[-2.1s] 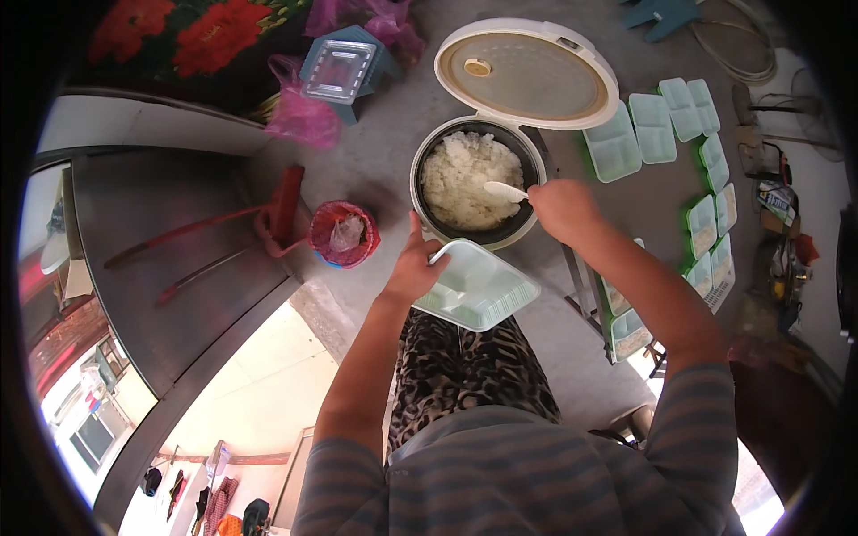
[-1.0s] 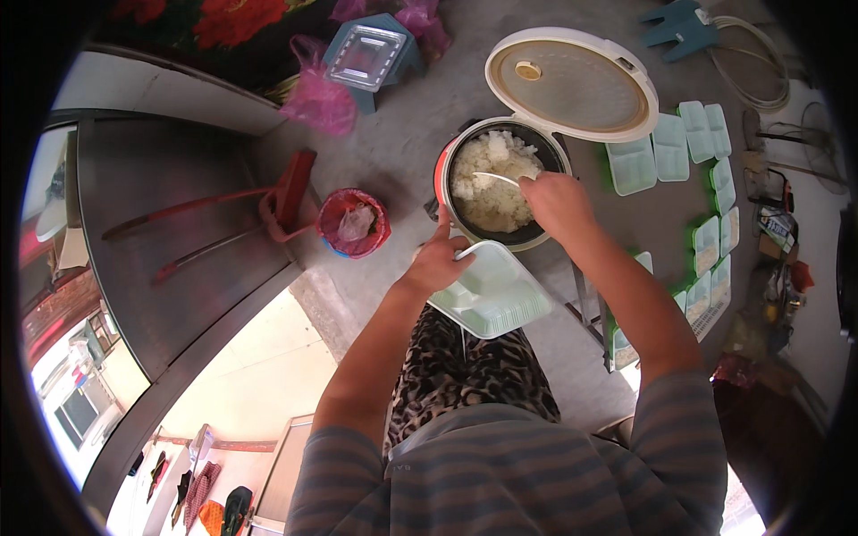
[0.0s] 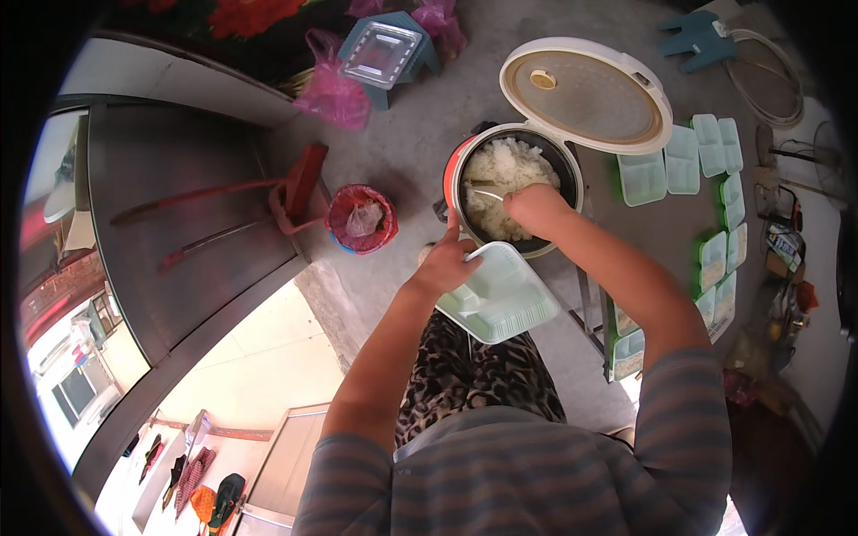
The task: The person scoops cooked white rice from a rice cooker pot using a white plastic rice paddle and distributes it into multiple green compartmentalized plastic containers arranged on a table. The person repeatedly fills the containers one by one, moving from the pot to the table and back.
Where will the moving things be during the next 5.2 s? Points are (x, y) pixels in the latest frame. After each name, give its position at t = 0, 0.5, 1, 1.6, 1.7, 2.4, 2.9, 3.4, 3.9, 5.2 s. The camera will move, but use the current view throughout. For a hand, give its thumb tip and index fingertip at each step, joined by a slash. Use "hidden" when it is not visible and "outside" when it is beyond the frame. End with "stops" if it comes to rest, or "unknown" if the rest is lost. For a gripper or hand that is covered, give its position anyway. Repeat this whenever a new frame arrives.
white plastic rice paddle: (492, 194) (489, 183) (489, 177) (513, 227) (504, 222) (500, 187) (497, 193) (511, 189) (513, 209) (510, 201)
right hand: (521, 211)/(519, 206) (513, 201)/(511, 197) (512, 198)/(509, 198) (516, 222)/(518, 233) (508, 219)/(505, 230) (524, 210)/(527, 209) (522, 212)/(524, 211) (529, 208)/(531, 208) (528, 222)/(531, 225) (535, 234)/(536, 227)

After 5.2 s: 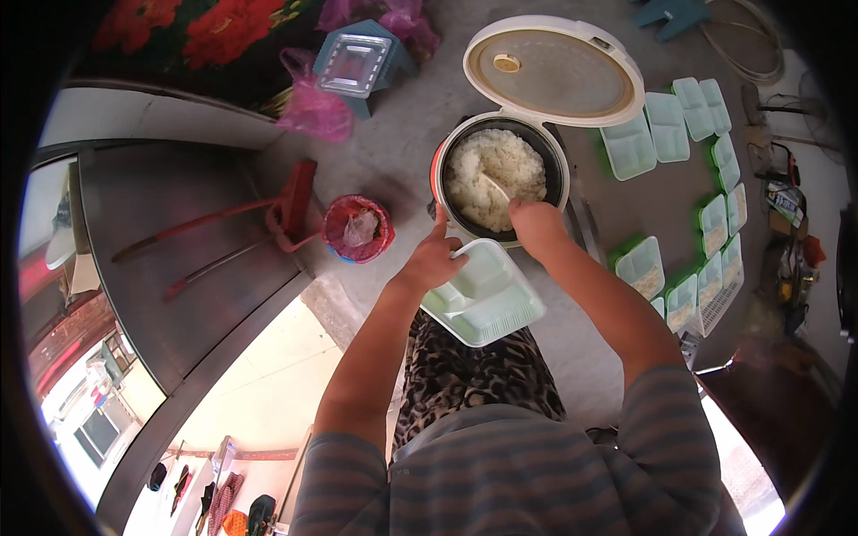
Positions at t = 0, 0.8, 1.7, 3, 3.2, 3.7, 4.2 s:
white plastic rice paddle: (497, 189) (507, 197) (510, 190) (504, 190) (542, 179) (498, 190) (510, 189)
green compartment food container: (483, 292) (483, 292) (483, 292) (484, 290) (478, 285) (485, 285) (442, 283)
left hand: (463, 260)/(459, 236) (463, 257)/(461, 238) (457, 259)/(437, 210) (461, 255)/(460, 242) (456, 253)/(453, 243) (461, 253)/(462, 244) (405, 281)/(400, 264)
right hand: (526, 219)/(526, 212) (525, 206)/(528, 208) (539, 214)/(540, 214) (540, 211)/(536, 202) (555, 193)/(561, 198) (499, 186)/(503, 198) (517, 187)/(515, 197)

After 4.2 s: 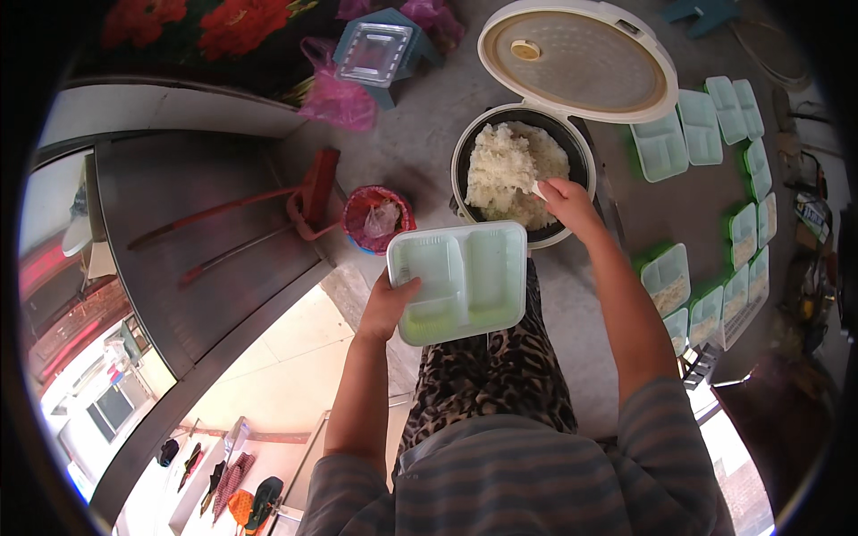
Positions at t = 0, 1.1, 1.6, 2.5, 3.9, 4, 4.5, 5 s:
white plastic rice paddle: (534, 186) (520, 237) (535, 151) (516, 177) (591, 246) (603, 241) (626, 368) (766, 365)
green compartment food container: (457, 283) (459, 232) (432, 237) (437, 231) (512, 249) (516, 259) (544, 322) (695, 363)
left hand: (418, 279)/(415, 260) (424, 256)/(421, 236) (393, 265)/(392, 242) (399, 254)/(397, 234) (450, 257)/(457, 224) (450, 259)/(459, 229) (447, 270)/(465, 239) (533, 281)/(543, 241)
right hand: (540, 184)/(539, 194) (564, 256)/(561, 238) (544, 168)/(550, 175) (518, 174)/(514, 183) (618, 308)/(624, 280) (625, 315)/(634, 286) (647, 412)/(663, 394) (736, 422)/(756, 400)

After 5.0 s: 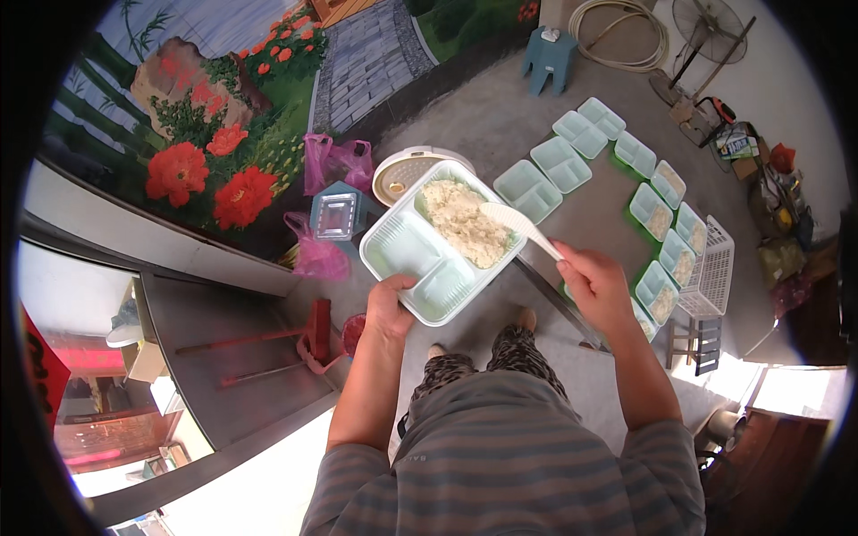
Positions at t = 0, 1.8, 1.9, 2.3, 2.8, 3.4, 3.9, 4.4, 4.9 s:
white plastic rice paddle: (520, 225) (599, 226) (609, 227) (651, 277) (649, 296) (635, 273) (626, 266) (609, 231) (491, 248)
green compartment food container: (442, 243) (562, 212) (569, 210) (614, 232) (630, 247) stops
green compartment food container: (528, 192) (528, 192) (528, 192) (528, 192) (528, 192) (528, 192) (522, 198) (543, 228) (448, 277)
left hand: (411, 277)/(418, 265) (513, 232)/(516, 221) (520, 230)/(523, 220) (584, 227)/(585, 226) (609, 237)/(605, 231) (559, 191)/(563, 204) (510, 230)/(511, 243) (513, 249)/(511, 248) (407, 288)/(410, 285)
right hand: (559, 270)/(552, 247) (619, 256)/(608, 253) (625, 257)/(614, 253) (656, 300)/(648, 293) (654, 315)/(647, 309) (643, 291)/(635, 286) (634, 283)/(625, 279) (616, 255)/(606, 259) (505, 279)/(501, 278)

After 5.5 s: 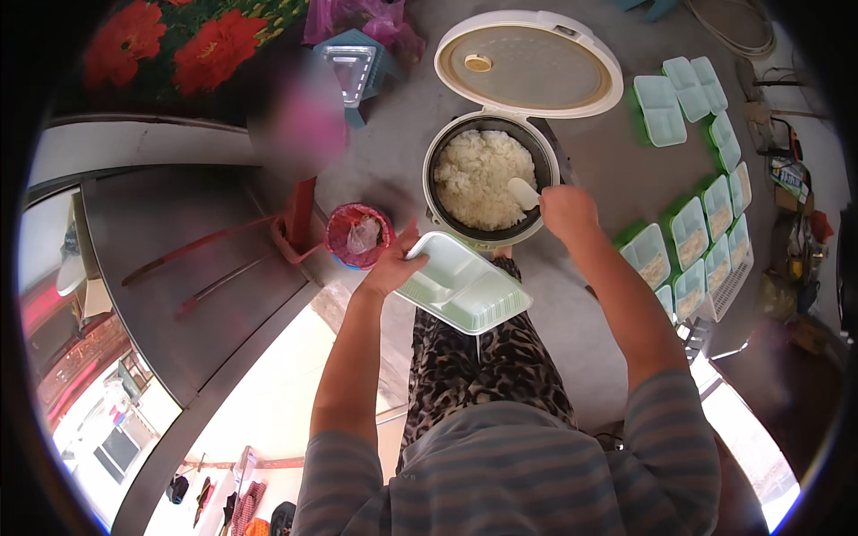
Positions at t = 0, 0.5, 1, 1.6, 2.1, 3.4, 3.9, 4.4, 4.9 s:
white plastic rice paddle: (527, 196) (500, 199) (499, 197) (529, 175) (505, 189) (475, 168) (488, 175) (491, 181) (503, 192)
green compartment food container: (463, 283) (488, 270) (438, 284) (434, 264) (455, 231) (400, 242) (402, 240) (435, 225) (448, 231)
left hand: (429, 257)/(432, 234) (451, 257)/(440, 220) (400, 303)/(395, 282) (394, 290)/(391, 263) (422, 260)/(415, 236) (368, 276)/(365, 253) (371, 271)/(367, 249) (399, 257)/(393, 232) (407, 260)/(404, 235)
right hand: (548, 202)/(552, 207) (511, 199)/(518, 201) (502, 192)/(512, 198) (545, 173)/(554, 186) (538, 222)/(534, 202) (488, 178)/(489, 179) (509, 185)/(505, 186) (525, 222)/(523, 197) (544, 242)/(540, 214)

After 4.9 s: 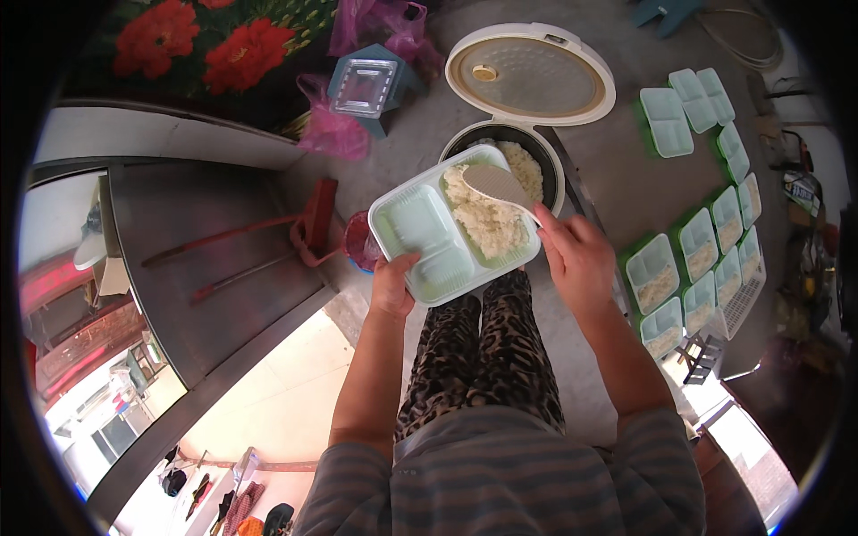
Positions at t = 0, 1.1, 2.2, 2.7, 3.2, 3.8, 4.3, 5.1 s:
white plastic rice paddle: (504, 189) (577, 243) (529, 304) (502, 383) (565, 397) (584, 250) (625, 304) (697, 291)
green compartment food container: (453, 225) (448, 245) (418, 272) (407, 274) (421, 254) (439, 270) (515, 230) (618, 195)
left hand: (417, 256)/(416, 234) (382, 290)/(383, 251) (349, 332)/(352, 282) (342, 324)/(342, 279) (349, 309)/(365, 269) (360, 312)/(371, 271) (434, 265)/(445, 228) (602, 177)/(600, 171)
right hand: (543, 236)/(538, 209) (621, 322)/(633, 290) (621, 387)/(637, 344) (616, 423)/(598, 406) (644, 439)/(655, 420) (648, 331)/(641, 298) (658, 363)/(647, 342) (697, 322)/(689, 315)

